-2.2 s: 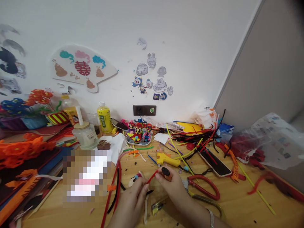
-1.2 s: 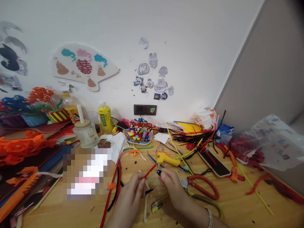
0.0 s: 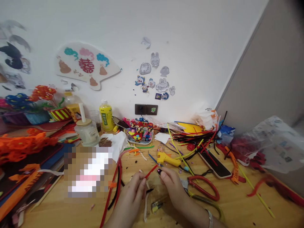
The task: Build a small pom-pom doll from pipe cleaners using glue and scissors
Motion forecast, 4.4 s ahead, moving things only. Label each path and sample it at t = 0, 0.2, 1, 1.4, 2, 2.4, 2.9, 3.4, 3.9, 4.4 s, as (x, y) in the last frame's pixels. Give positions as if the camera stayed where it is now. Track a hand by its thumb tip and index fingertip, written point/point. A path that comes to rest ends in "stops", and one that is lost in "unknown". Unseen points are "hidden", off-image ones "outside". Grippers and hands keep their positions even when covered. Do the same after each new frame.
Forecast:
short red pipe cleaner: (151, 172) (151, 172) (151, 172) (151, 172) (146, 167) (144, 166) (142, 165) (144, 167) stops
orange lighter with black tip: (161, 175) (162, 174) (161, 176) (161, 175) (154, 180) (156, 185) stops
large scissors with red and yellow handles: (191, 187) (191, 187) (191, 187) (191, 187) (191, 187) (186, 184) (190, 186) (185, 191) stops
left hand: (146, 178)/(147, 189) (147, 179)/(148, 189) (147, 179)/(148, 190) (147, 179)/(147, 190) (142, 174)/(144, 184) (141, 172)/(142, 181) (140, 171)/(140, 181) (143, 173)/(143, 182) stops
right hand: (160, 172)/(158, 180) (161, 171)/(161, 181) (160, 173)/(157, 180) (160, 172)/(160, 182) (154, 182)/(154, 178) (183, 183)/(178, 179) (197, 197)/(186, 178) (179, 215)/(177, 186) (178, 216)/(178, 188) (178, 214)/(176, 185)

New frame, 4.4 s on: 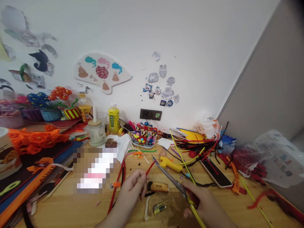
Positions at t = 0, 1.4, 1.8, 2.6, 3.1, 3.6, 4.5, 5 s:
short red pipe cleaner: (150, 168) (152, 176) (153, 177) (149, 168) (153, 177) stops
large scissors with red and yellow handles: (187, 193) (192, 176) (193, 175) (199, 190) (196, 195) (193, 193) (192, 195) (191, 195)
left hand: (150, 172)/(148, 181) (151, 178)/(150, 188) (152, 180)/(149, 192) (147, 168)/(145, 181) (150, 175)/(145, 188) (148, 176)/(144, 189) stops
right hand: (179, 217)/(178, 189) (203, 176)/(191, 169) (201, 172)/(190, 167) (199, 200)/(193, 182) (195, 211)/(189, 190) (192, 209)/(187, 191) (192, 208)/(186, 190) (189, 208)/(186, 194)

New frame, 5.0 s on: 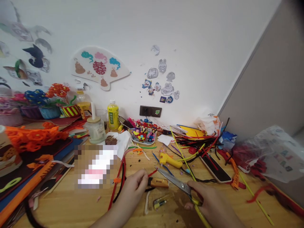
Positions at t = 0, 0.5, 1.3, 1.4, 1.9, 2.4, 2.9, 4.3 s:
left hand: (149, 174)/(145, 186) (149, 176)/(146, 186) (155, 177)/(154, 187) (156, 177)/(155, 186) (154, 175)/(153, 185) (154, 175)/(153, 185) (153, 174)/(152, 185) (152, 174)/(150, 184)
right hand: (188, 203)/(185, 189) (189, 198)/(186, 185) (201, 193)/(190, 182) (196, 193)/(189, 183) (186, 201)/(187, 184) (186, 202)/(185, 184) (191, 195)/(187, 185) (186, 203)/(183, 183)

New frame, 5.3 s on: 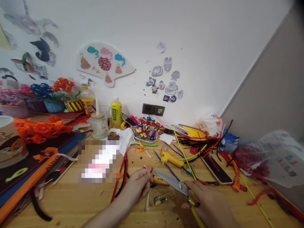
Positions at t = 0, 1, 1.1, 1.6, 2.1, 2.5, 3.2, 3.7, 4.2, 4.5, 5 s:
short red pipe cleaner: (151, 171) (152, 172) (152, 172) (152, 172) (152, 174) (152, 170) (154, 171) (155, 176) (159, 188) (161, 186) (162, 184)
large scissors with red and yellow handles: (188, 191) (188, 191) (188, 191) (187, 192) (188, 189) (192, 186) (201, 194) (198, 190) stops
left hand: (154, 172)/(152, 181) (154, 173)/(152, 182) (154, 173)/(151, 182) (154, 173)/(151, 182) (156, 174)/(152, 184) (155, 171)/(152, 180) (155, 168)/(152, 178) (157, 173)/(150, 184) (163, 183)/(155, 193) (164, 187)/(160, 195) (162, 189)/(164, 199)
right hand: (186, 204)/(184, 184) (187, 202)/(182, 185) (187, 201)/(182, 184) (184, 205)/(181, 188) (199, 193)/(187, 181) (190, 192)/(187, 174) (214, 208)/(198, 185) (190, 187)/(182, 179) (162, 186)/(162, 188) (162, 184)/(163, 189) (164, 186)/(164, 190)

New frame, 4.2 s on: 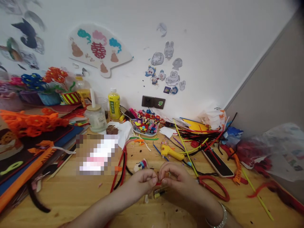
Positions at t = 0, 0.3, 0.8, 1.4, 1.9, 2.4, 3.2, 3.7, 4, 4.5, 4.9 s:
short red pipe cleaner: (158, 183) (160, 181) (161, 179) (162, 180) (162, 182) (163, 186) (156, 169) (152, 164) (153, 162) stops
clear yellow lighter: (161, 193) (161, 193) (161, 193) (161, 193) (161, 193) (161, 193) (161, 193) (163, 197) (163, 196) (164, 169) (167, 163)
left hand: (162, 178)/(154, 187) (163, 182)/(159, 189) (161, 184)/(163, 193) (161, 181)/(162, 187) (162, 185)/(161, 191) (161, 186)/(162, 193) (153, 170)/(157, 174) (149, 166)/(153, 167) (149, 165)/(152, 161) (152, 166)/(150, 166) (152, 165)/(151, 163)
right hand: (161, 182)/(161, 183) (161, 179)/(162, 183) (163, 182)/(163, 185) (163, 181)/(163, 181) (166, 182)/(165, 183) (168, 179)/(164, 183) (179, 161)/(178, 163) (165, 189)/(164, 189) (162, 202)/(160, 192) (161, 163)/(161, 172) (165, 164)/(163, 163)

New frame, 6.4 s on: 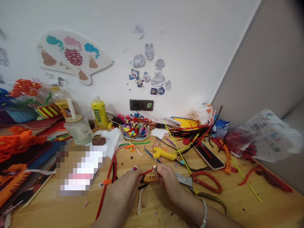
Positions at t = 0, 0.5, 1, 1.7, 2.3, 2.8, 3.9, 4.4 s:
short red pipe cleaner: (148, 172) (148, 172) (146, 172) (145, 171) (146, 172) (146, 171) (136, 163) (136, 164)
clear yellow lighter: (157, 173) (156, 175) (155, 175) (152, 175) (154, 173) (155, 172) (146, 201) (146, 201)
left hand: (140, 178)/(143, 176) (139, 177)/(143, 176) (139, 178)/(142, 176) (137, 178)/(141, 175) (137, 178)/(141, 175) (137, 178)/(142, 176) (129, 169)/(132, 169) (130, 170)/(132, 169)
right hand: (158, 167)/(161, 177) (158, 170)/(160, 179) (155, 171)/(158, 181) (153, 173)/(156, 183) (156, 169)/(158, 179) (157, 168)/(159, 179) (167, 170)/(164, 168) (204, 193)/(192, 176)

